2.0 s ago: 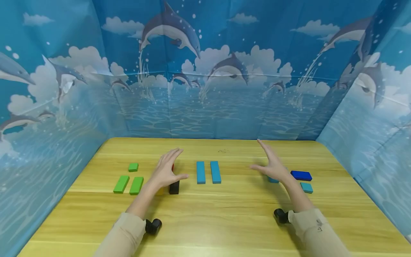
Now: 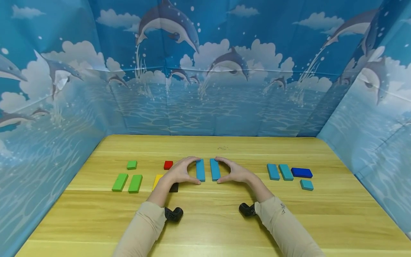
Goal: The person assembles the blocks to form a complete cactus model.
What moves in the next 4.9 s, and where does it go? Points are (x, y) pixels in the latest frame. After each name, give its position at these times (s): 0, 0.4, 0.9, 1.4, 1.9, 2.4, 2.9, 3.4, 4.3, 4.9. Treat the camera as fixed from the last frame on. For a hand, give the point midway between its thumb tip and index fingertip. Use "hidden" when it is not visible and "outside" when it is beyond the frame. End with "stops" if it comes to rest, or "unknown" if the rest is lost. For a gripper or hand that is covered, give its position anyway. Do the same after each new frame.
long light blue block: (200, 170) (200, 171) (212, 188) (225, 221) (226, 231) stops
long light blue block: (215, 169) (215, 169) (215, 168) (215, 169) (215, 169) (215, 169) (217, 169) (227, 183) (226, 195) (226, 196)
left hand: (208, 170) (208, 171) (219, 188) (233, 222) (234, 232) (235, 236) (235, 236) unknown

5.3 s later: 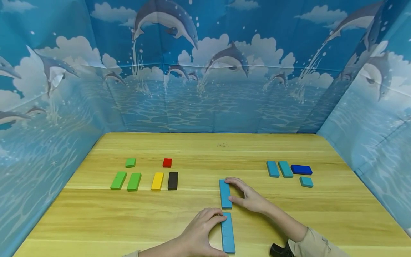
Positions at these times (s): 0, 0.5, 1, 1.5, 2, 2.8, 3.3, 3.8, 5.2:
small light blue square block: (307, 182) (307, 182) (307, 182) (307, 182) (307, 182) (307, 182) (307, 182) (307, 182) (273, 162)
left hand: (235, 234) (234, 226) (232, 220) (232, 217) (233, 216) stops

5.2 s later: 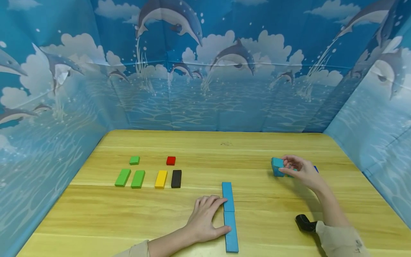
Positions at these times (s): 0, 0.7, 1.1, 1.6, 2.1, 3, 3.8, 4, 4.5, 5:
small light blue square block: (278, 163) (232, 170) (227, 173) (226, 176) stops
dark blue block: (316, 169) (316, 169) (316, 169) (316, 169) (316, 169) (316, 169) (316, 169) (316, 169) (316, 169) (308, 171)
right hand: (287, 164) (241, 170) (236, 175) (235, 176) (236, 175) (235, 178) (292, 147) (307, 151) (320, 165) (319, 169)

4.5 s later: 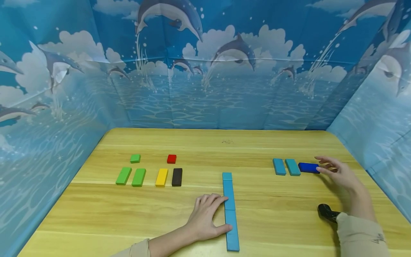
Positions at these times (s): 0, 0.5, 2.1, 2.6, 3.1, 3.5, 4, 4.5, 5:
dark blue block: (309, 168) (310, 168) (248, 185) (244, 191) stops
right hand: (323, 162) (322, 167) (260, 186) (256, 192) (254, 193) (254, 193) (279, 163) (301, 160) (301, 165)

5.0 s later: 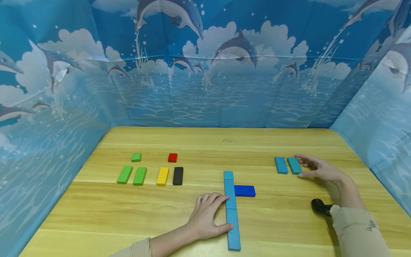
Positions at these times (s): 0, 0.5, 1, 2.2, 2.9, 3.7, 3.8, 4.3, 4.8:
medium teal block: (295, 166) (295, 165) (280, 162) (252, 175) stops
right hand: (303, 164) (303, 164) (288, 162) (259, 174) (258, 173) (258, 174) (258, 174) (259, 173) (284, 156)

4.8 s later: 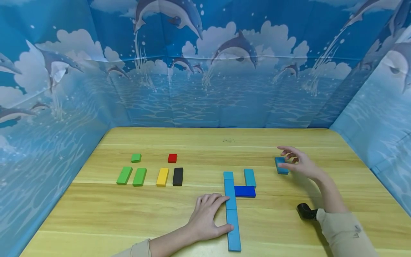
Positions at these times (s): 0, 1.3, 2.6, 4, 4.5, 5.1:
medium light blue block: (281, 165) (266, 156) (247, 160) stops
right hand: (284, 156) (274, 156) (256, 157) (256, 160) (258, 160) (257, 171)

